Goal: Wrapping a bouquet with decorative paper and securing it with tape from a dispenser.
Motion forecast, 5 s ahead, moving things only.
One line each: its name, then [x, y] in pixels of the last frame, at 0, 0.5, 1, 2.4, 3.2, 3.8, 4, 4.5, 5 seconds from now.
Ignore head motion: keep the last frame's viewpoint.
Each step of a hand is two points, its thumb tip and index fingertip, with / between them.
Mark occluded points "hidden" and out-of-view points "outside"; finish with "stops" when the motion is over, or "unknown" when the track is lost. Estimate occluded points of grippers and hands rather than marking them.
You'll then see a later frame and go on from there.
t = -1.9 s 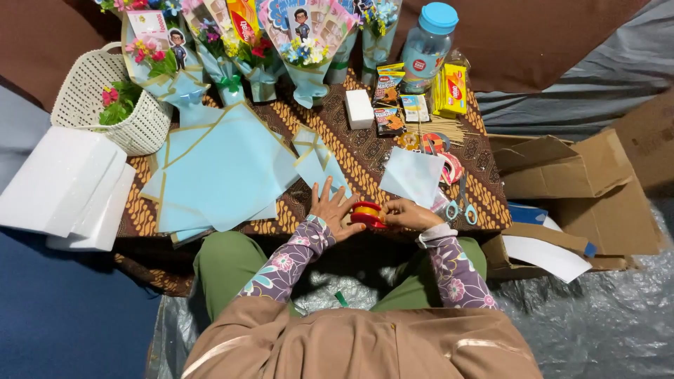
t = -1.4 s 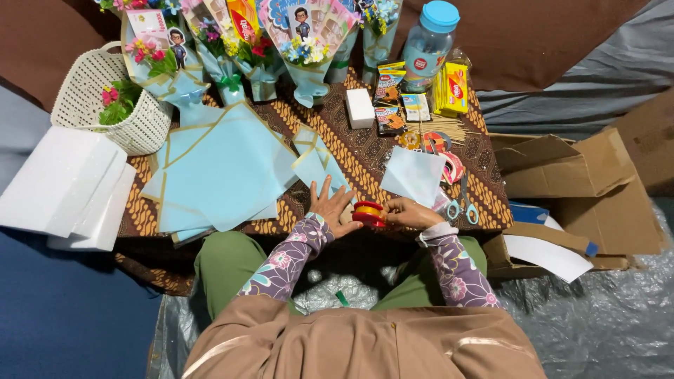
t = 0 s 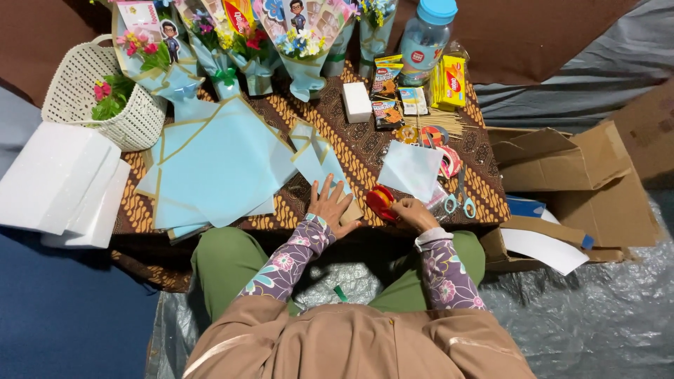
red tape dispenser: [382, 203] [374, 204] [377, 207] [376, 192] [363, 216] stops
right hand: [392, 206]/[397, 213] [378, 206]/[385, 212] [376, 211]/[390, 218] [384, 204]/[390, 203] [382, 215]/[384, 210] [379, 216]/[382, 210] [381, 208]/[384, 211] [395, 209]/[399, 214] [394, 215]/[401, 217]

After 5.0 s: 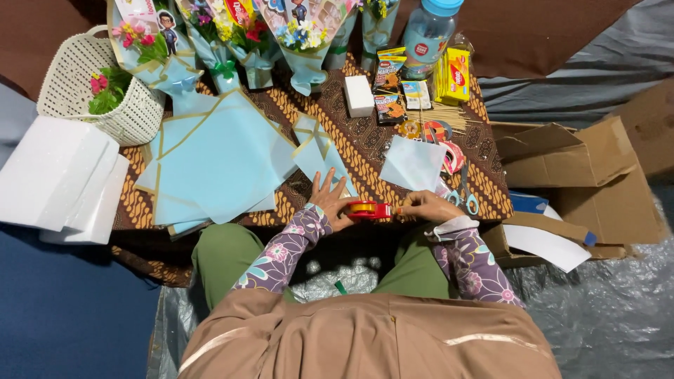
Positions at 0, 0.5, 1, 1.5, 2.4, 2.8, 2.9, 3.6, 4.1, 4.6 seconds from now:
red tape dispenser: [369, 211] [368, 211] [367, 210] [393, 183] [387, 177] stops
left hand: [356, 222]/[358, 201] [358, 222]/[357, 201] [356, 223]/[358, 200] [357, 239]/[357, 201] [355, 241]/[352, 195] [355, 241]/[354, 197] [355, 240]/[353, 197] [354, 240]/[354, 196] [356, 240]/[350, 186] [352, 219]/[342, 170]
right hand: [398, 212]/[404, 213] [393, 208]/[398, 209] [378, 219]/[384, 193] [404, 194]/[422, 171] [365, 182]/[364, 186] [354, 187]/[356, 189] [351, 189]/[354, 189] [354, 188]/[360, 188] [352, 188]/[360, 190] [348, 191]/[358, 190]

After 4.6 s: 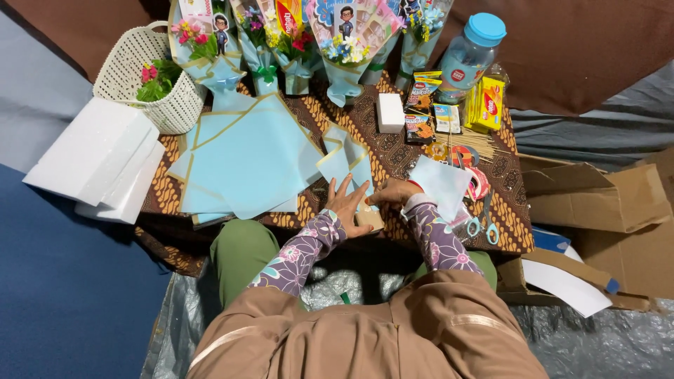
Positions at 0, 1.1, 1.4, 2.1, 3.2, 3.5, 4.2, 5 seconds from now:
left hand: [371, 231]/[368, 181] [375, 233]/[367, 196] [374, 232]/[366, 196] [373, 233]/[366, 195] [363, 230]/[366, 190] [341, 216]/[349, 201] [351, 227]/[357, 209] [364, 228]/[354, 208]
right hand: [371, 203]/[380, 204] [390, 197]/[394, 198] [376, 205]/[379, 208] [384, 215]/[377, 203] [366, 224]/[359, 211] [365, 223]/[359, 210] [367, 224]/[376, 204] [376, 227]/[376, 211]

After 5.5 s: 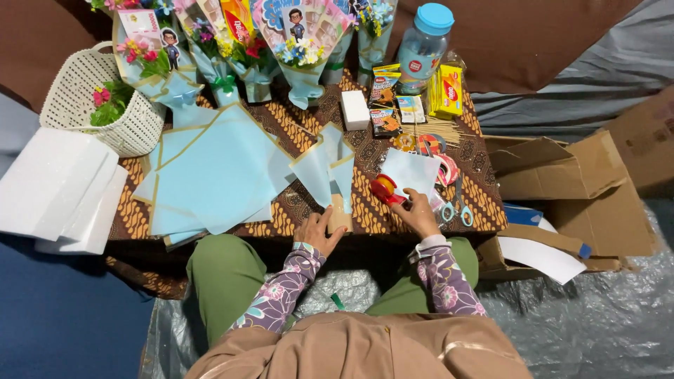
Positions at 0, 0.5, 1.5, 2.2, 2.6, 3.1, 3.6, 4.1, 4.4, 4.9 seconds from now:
red tape dispenser: [386, 191] [369, 192] [337, 198] [339, 201] [341, 200] [344, 200] [342, 201] [343, 201] [342, 201] [336, 200]
left hand: [344, 229]/[329, 211] [346, 229]/[331, 210] [343, 227]/[326, 211] [337, 204]/[344, 188] [335, 205]/[343, 187] [337, 206]/[344, 189] [336, 205]/[342, 188] [335, 206]/[341, 188] [335, 205]/[342, 188] [325, 212]/[320, 194]
right hand: [391, 208]/[404, 191] [373, 209]/[380, 193] [347, 213]/[350, 200] [350, 197]/[347, 195] [348, 198]/[352, 201] [363, 200]/[375, 205] [363, 207]/[372, 209] [360, 208]/[370, 212] [353, 214]/[357, 187] [350, 213]/[359, 187]

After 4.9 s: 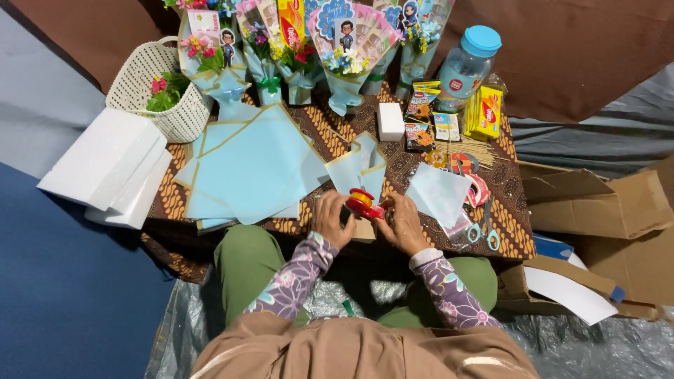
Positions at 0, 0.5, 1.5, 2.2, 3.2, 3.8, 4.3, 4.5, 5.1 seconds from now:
red tape dispenser: [363, 205] [364, 206] [408, 206] hidden [406, 200] stops
left hand: [351, 216]/[348, 197] [364, 243]/[358, 220] [366, 248]/[357, 217] [364, 250]/[358, 218] [357, 255]/[352, 230] [365, 253]/[349, 223] [356, 245]/[350, 225] [363, 245]/[352, 225] [363, 244]/[355, 226]
right hand: [375, 220]/[387, 195] [376, 222]/[389, 192] [418, 209]/[424, 196] [360, 211]/[364, 215] [353, 214]/[361, 204] stops

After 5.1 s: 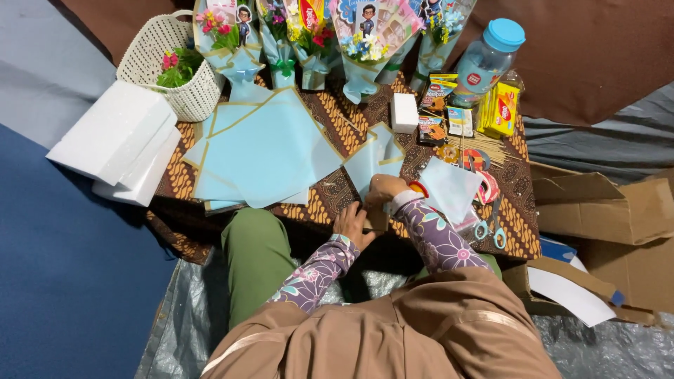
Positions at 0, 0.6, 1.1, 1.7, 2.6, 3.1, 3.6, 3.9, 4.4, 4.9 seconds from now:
left hand: [371, 234]/[364, 215] [360, 231]/[359, 223] [371, 230]/[366, 208] [371, 231]/[367, 203] [380, 238]/[365, 203] [377, 210]/[358, 201] [378, 212]/[361, 198] [377, 213]/[359, 199] [372, 214]/[359, 202] [371, 213]/[357, 196]
right hand: [363, 202]/[373, 199] [372, 201]/[377, 194] [376, 202]/[380, 190] [380, 201]/[388, 189] [387, 211]/[390, 215] [386, 211]/[390, 205] [381, 195]/[398, 193] [393, 188]/[393, 195] stops

